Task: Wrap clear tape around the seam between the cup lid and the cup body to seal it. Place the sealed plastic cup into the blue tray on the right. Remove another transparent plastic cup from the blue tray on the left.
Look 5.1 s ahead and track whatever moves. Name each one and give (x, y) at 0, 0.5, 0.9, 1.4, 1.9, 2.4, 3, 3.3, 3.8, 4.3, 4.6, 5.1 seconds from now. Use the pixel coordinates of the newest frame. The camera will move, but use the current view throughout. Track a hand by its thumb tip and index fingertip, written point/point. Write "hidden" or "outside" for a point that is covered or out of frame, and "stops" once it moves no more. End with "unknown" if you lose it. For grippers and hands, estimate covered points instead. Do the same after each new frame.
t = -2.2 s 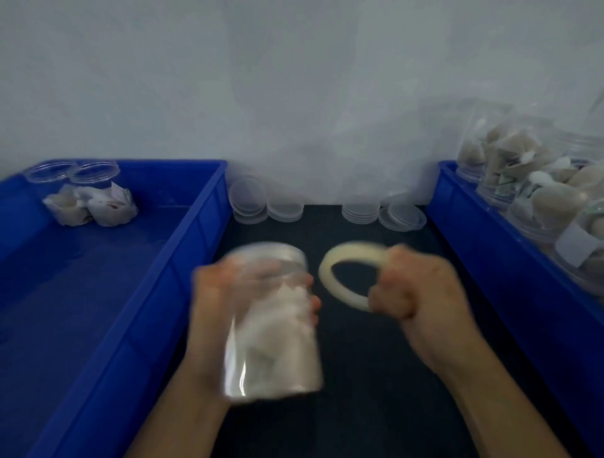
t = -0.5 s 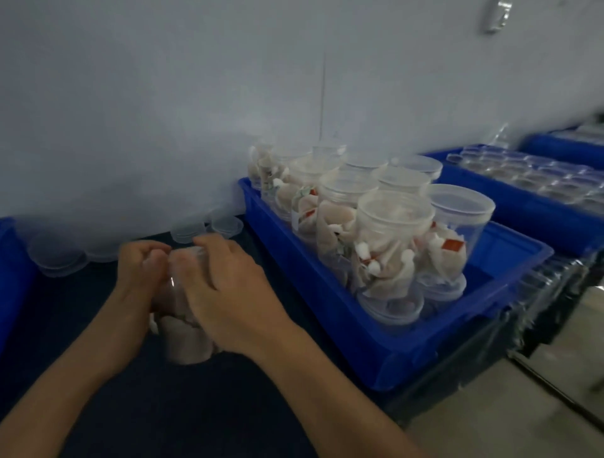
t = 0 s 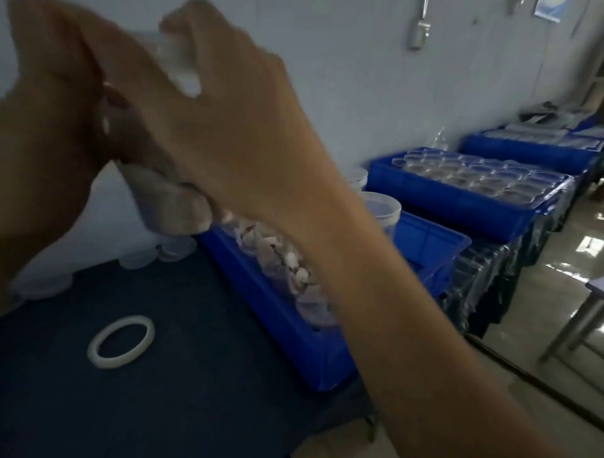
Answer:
clear lidded plastic cup of tea bags: (269, 247) (422, 156) (398, 241) (396, 248) hidden hidden hidden hidden hidden hidden hidden hidden
clear plastic cup of tea bags: outside outside outside outside outside outside outside outside outside outside (35, 316) (35, 344)

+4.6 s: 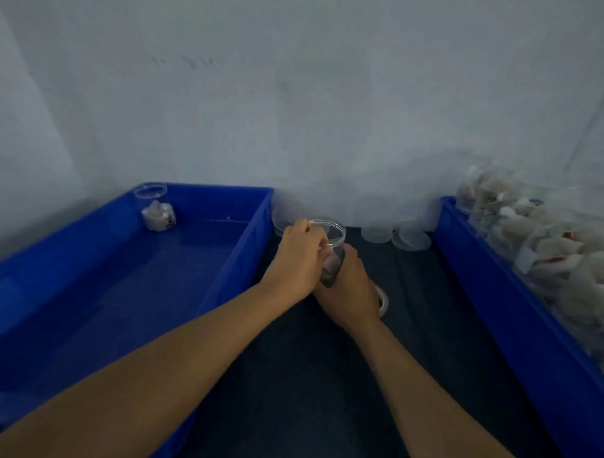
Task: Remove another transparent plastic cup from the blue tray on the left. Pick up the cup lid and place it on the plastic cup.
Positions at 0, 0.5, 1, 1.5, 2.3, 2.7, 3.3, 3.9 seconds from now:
clear plastic cup of tea bags: (327, 252) (317, 271) (320, 266) (320, 265) (320, 265) (320, 266) (320, 274) (325, 274)
clear round plastic lid: (315, 227) (315, 227) (315, 227) (318, 223) (363, 215) (346, 236) (332, 251) (328, 249)
left hand: (328, 246)/(326, 243) (327, 274)/(293, 247) (338, 276)/(307, 249) (338, 276)/(307, 250) (338, 277)/(308, 248) (340, 270)/(296, 235) (327, 264)/(309, 241) (317, 261)/(305, 238)
right hand: (308, 273)/(337, 250) (334, 287)/(336, 265) (325, 231)/(320, 224) (317, 238)/(318, 237) (357, 220)/(361, 222) (363, 242)/(356, 241) (350, 255)/(341, 258) (346, 255)/(351, 242)

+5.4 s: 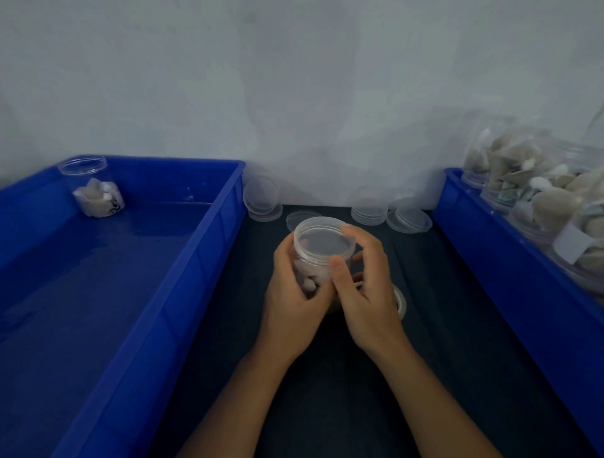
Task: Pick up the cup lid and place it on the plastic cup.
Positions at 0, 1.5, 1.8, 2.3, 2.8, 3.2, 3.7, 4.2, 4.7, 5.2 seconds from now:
clear plastic cup of tea bags: (320, 266) (325, 276) (328, 273) (327, 279) (326, 280) (330, 277) stops
clear round plastic lid: (324, 239) (374, 246) (376, 246) (348, 258) (344, 259) (347, 257) stops
left hand: (339, 273)/(305, 231) (348, 291)/(316, 236) (347, 292)/(314, 232) (353, 295)/(320, 236) (352, 292)/(321, 237) (358, 293)/(325, 235) (354, 288)/(324, 237) (356, 289)/(324, 237) (361, 295)/(324, 236) (357, 296)/(330, 238)
right hand: (336, 259)/(345, 228) (390, 242)/(367, 223) (393, 238)/(364, 225) (358, 266)/(340, 233) (352, 269)/(333, 239) (355, 265)/(346, 226) (340, 265)/(345, 229) (345, 264)/(350, 219) (343, 258)/(351, 223) (341, 266)/(346, 225)

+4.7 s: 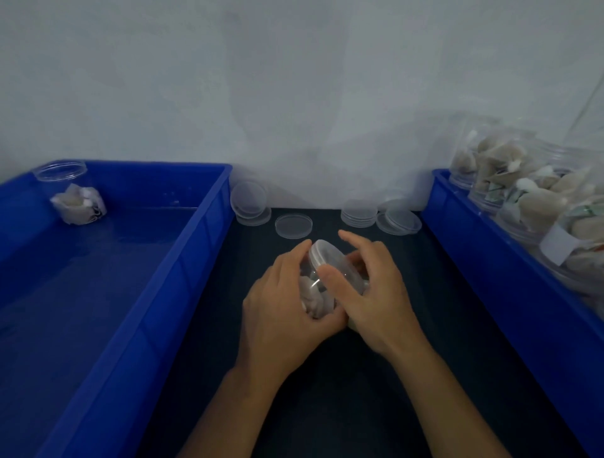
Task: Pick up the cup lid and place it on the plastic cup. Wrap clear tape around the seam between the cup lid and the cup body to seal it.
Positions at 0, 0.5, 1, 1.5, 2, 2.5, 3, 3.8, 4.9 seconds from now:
roll of clear tape: (356, 316) (356, 316) (364, 308) (350, 248) (335, 241) (331, 243) (342, 242) (342, 239) (344, 256)
clear plastic cup of tea bags: (319, 286) (318, 285) (292, 277) (280, 269) (280, 269) (280, 269) (280, 269) (280, 269) (287, 273)
clear round plastic lid: (338, 266) (337, 265) (296, 246) (279, 244) (279, 244) (279, 244) (279, 244) (279, 244) (285, 247)
left hand: (350, 302)/(311, 242) (346, 302)/(317, 244) (323, 277)/(272, 233) (312, 257)/(262, 215) (320, 265)/(305, 245) (309, 255)/(298, 236) (311, 259)/(308, 249) (325, 264)/(313, 249) (301, 284)/(302, 284)
right hand: (330, 265)/(339, 228) (329, 273)/(333, 230) (340, 294)/(356, 295) (352, 258)/(349, 261) (326, 288)/(319, 264) (330, 271)/(316, 257) (336, 276)/(324, 263) (336, 279)/(324, 261) (320, 269)/(311, 239)

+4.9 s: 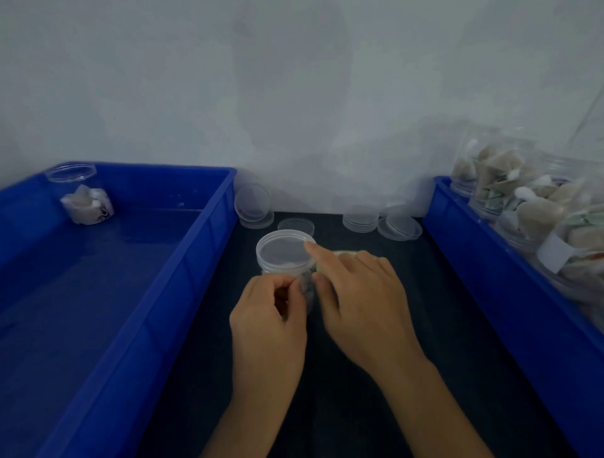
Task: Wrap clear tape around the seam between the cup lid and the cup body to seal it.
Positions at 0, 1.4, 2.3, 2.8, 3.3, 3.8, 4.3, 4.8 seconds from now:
roll of clear tape: (343, 260) (331, 257) (349, 273) (355, 276) (350, 278) (358, 282) (353, 281) (351, 280)
clear plastic cup of tea bags: (288, 275) (278, 276) (303, 295) (299, 298) (299, 303) (298, 290) (300, 302) (295, 296)
clear round plastic lid: (286, 250) (277, 245) (308, 253) (306, 258) (304, 260) (304, 255) (306, 259) (302, 259)
left hand: (301, 286)/(302, 286) (288, 263)/(252, 227) (291, 254)/(280, 237) (276, 247)/(289, 260) (264, 250)/(280, 266) (307, 259)/(289, 250) (292, 256)/(296, 267) (307, 257)/(287, 257)
right hand: (320, 272)/(312, 242) (315, 274)/(308, 247) (334, 264)/(323, 242) (338, 271)/(332, 241) (329, 269)/(319, 252) (335, 267)/(328, 246) (331, 267)/(323, 253) (335, 270)/(324, 248)

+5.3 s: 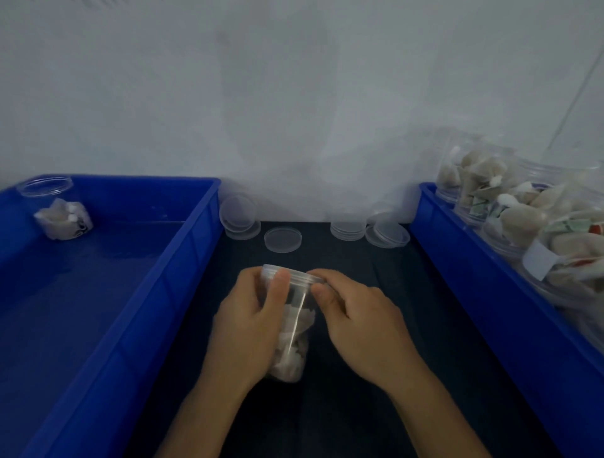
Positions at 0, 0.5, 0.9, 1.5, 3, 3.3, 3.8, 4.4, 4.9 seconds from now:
roll of clear tape: (335, 295) (342, 292) (337, 295) (346, 300) (335, 301) (326, 291) (338, 302) (332, 317) (344, 307)
clear plastic cup of tea bags: (288, 323) (284, 321) (288, 326) (284, 328) (287, 326) (279, 327) (283, 335) (284, 324) (275, 322)
left hand: (279, 274)/(278, 276) (288, 275)/(275, 272) (276, 270)/(283, 281) (278, 267)/(276, 269) (314, 287)/(265, 247) (288, 282)/(262, 249) (296, 287)/(267, 254) (314, 294)/(260, 246) (321, 306)/(259, 251)
right hand: (319, 283)/(306, 272) (321, 285)/(313, 269) (317, 285)/(312, 282) (318, 293)/(315, 281) (315, 289)/(301, 273) (318, 293)/(299, 270) (313, 295)/(302, 280) (321, 293)/(328, 294) (319, 297)/(329, 320)

